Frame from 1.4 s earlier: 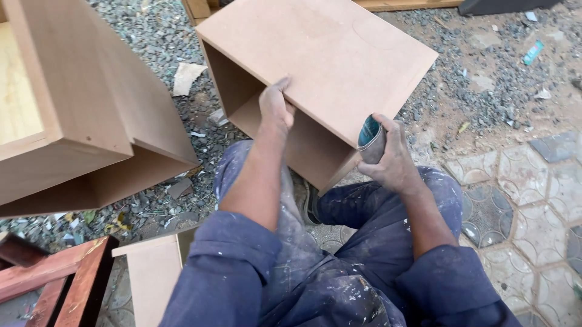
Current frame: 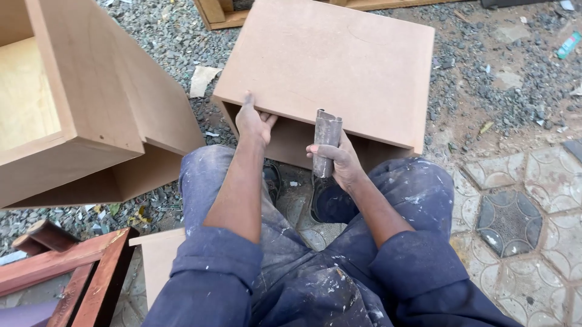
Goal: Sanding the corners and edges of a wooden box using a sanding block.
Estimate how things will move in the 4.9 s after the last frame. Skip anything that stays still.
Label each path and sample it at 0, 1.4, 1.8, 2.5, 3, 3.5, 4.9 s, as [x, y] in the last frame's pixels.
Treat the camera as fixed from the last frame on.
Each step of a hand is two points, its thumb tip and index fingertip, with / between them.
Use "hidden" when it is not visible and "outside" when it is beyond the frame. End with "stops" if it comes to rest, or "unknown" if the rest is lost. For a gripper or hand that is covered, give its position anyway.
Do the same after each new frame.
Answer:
open-sided wooden box: [327, 77] [311, 103] [322, 99] [289, 110] [285, 118] [270, 113] [282, 95]
sandpaper-wrapped sanding block: [326, 144] [281, 157] [268, 170] [281, 209] [297, 205] [266, 202] [263, 194]
left hand: [246, 92]/[252, 97] [220, 145]/[233, 162] [242, 149]/[253, 156] [265, 183]/[260, 185] [266, 183]/[257, 186] [194, 134]/[193, 138] [207, 127]/[204, 127]
right hand: [310, 149]/[321, 132] [269, 161]/[270, 148] [261, 174]/[251, 155] [275, 206]/[268, 199] [288, 199]/[294, 175] [251, 215]/[269, 165] [249, 194]/[265, 159]

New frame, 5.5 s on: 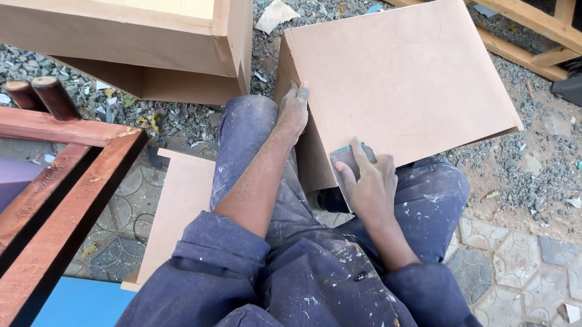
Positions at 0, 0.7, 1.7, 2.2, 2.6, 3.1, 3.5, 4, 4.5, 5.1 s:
open-sided wooden box: [393, 86] [399, 101] [415, 88] [414, 87] [415, 91] [417, 95] [427, 99] [430, 106] [429, 112] [432, 106]
sandpaper-wrapped sanding block: [351, 170] [338, 147] [324, 131] [333, 137] [339, 131] [338, 138] [333, 106] [325, 108] [327, 142] [340, 192]
left hand: [304, 85]/[293, 83] [305, 98]/[285, 90] [339, 128]/[302, 114] [349, 135]/[311, 114] [358, 130]/[321, 109] [352, 129]/[319, 106] [348, 101]/[318, 66] [340, 95]/[306, 62] [348, 129]/[310, 109] [354, 168]/[330, 164]
right hand: [336, 164]/[353, 142] [341, 126]/[350, 120] [377, 116]/[378, 99] [376, 113]/[380, 97] [379, 112]/[383, 95] [383, 110]/[386, 94] [390, 113]/[396, 97] [393, 114]/[399, 96] [390, 115]/[400, 98] [388, 114]/[399, 96]

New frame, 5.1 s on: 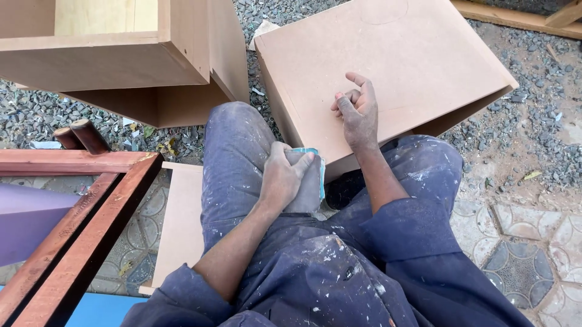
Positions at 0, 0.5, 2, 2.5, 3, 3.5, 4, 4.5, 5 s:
open-sided wooden box: [382, 77] [380, 81] [377, 81] [372, 77] [369, 79] [367, 75] [363, 67] [359, 61] [359, 63]
sandpaper-wrapped sanding block: [305, 180] [298, 159] [305, 161] [307, 176] [293, 131] [297, 122] [301, 114] [309, 128] [300, 103]
left hand: [312, 153]/[292, 154] [302, 134]/[283, 132] [308, 136]/[290, 136] [308, 153]/[291, 150] [289, 106]/[267, 102] [287, 91]/[272, 101] [307, 97]/[274, 99] [324, 126]/[281, 111] [303, 102]/[274, 86]
right hand: [340, 94]/[348, 74] [338, 98]/[347, 78] [341, 97]/[349, 76] [337, 95]/[345, 73] [336, 94]/[343, 76] [330, 96]/[332, 80] [324, 97]/[323, 83] [328, 93]/[328, 74] [326, 92]/[328, 72]

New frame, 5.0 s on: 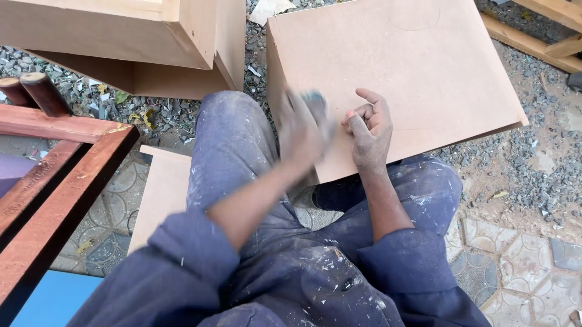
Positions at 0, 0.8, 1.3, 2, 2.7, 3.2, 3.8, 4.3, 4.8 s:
open-sided wooden box: [389, 84] [395, 87] [395, 87] [400, 93] [386, 93] [386, 93] [377, 79] [378, 83] [379, 87]
sandpaper-wrapped sanding block: [316, 115] [320, 123] [333, 137] [325, 120] [313, 165] [331, 157] [333, 165] [323, 140] [304, 69]
left hand: [319, 114]/[290, 90] [336, 117]/[295, 93] [347, 137]/[322, 102] [339, 120]/[318, 87] [324, 144]/[309, 126] [295, 115]/[290, 102] [291, 97]/[282, 96] [292, 101]/[283, 94] [283, 109]/[281, 100]
right hand: [351, 114]/[357, 92] [359, 112]/[366, 92] [381, 107]/[383, 89] [382, 109]/[388, 91] [332, 144]/[336, 132] [324, 161]/[346, 129] [312, 162]/[338, 139] [297, 137]/[326, 113] [287, 67]/[308, 46]

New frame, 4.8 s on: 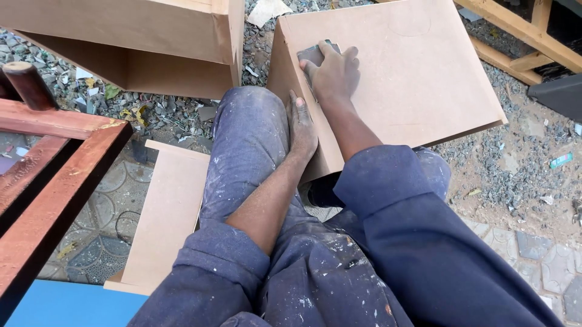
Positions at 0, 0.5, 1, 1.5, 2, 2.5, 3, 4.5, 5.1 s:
open-sided wooden box: [384, 84] [383, 80] [381, 81] [381, 75] [381, 72] [381, 74] [387, 81] [388, 95] [383, 100]
sandpaper-wrapped sanding block: [319, 64] [339, 120] [352, 163] [333, 103] [321, 85] [343, 122] [341, 119] [356, 182] [355, 167]
left hand: [299, 101]/[291, 94] [302, 99]/[293, 94] [298, 91]/[291, 97] [301, 86]/[290, 92] [291, 86]/[303, 95] [293, 90]/[292, 95] [294, 98]/[291, 99] [299, 98]/[294, 97] [314, 121]/[293, 112]
right hand: [304, 61]/[323, 43] [318, 116]/[337, 97] [329, 159]/[353, 138] [311, 101]/[334, 81] [302, 83]/[320, 65] [323, 120]/[343, 103] [320, 120]/[341, 100] [339, 180]/[376, 152] [353, 159]/[376, 158]

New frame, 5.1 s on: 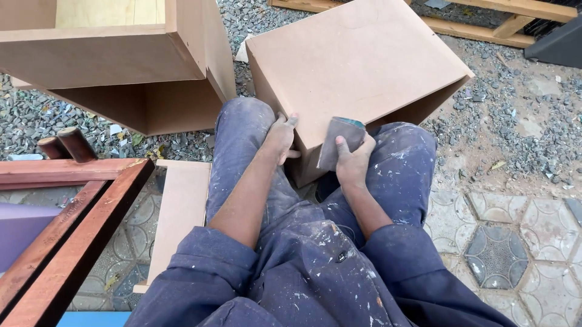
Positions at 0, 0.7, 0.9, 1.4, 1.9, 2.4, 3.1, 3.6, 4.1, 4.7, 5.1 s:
open-sided wooden box: [355, 80] [355, 77] [355, 74] [363, 78] [356, 78] [359, 75] [325, 63] [325, 44] [331, 54] [345, 78] [353, 72]
sandpaper-wrapped sanding block: [341, 144] [330, 143] [319, 149] [337, 154] [315, 152] [305, 154] [309, 159] [329, 141] [338, 138] [363, 142] [364, 153]
left hand: [295, 112]/[279, 113] [304, 114]/[288, 117] [298, 105]/[314, 120] [332, 108]/[332, 128] [304, 104]/[299, 121] [317, 118]/[316, 113] [304, 116]/[304, 130] [325, 121]/[312, 134] [325, 116]/[304, 123] [307, 108]/[282, 100] [291, 85]/[266, 76]
right hand: [337, 136]/[359, 131] [331, 135]/[335, 133] [323, 138]/[327, 135] [345, 145]/[346, 138] [323, 141]/[322, 134] [314, 144]/[315, 138] [315, 145]/[315, 141] [333, 130]/[338, 126] [328, 129]/[339, 129] [372, 130]/[378, 134] [368, 144]/[375, 148]

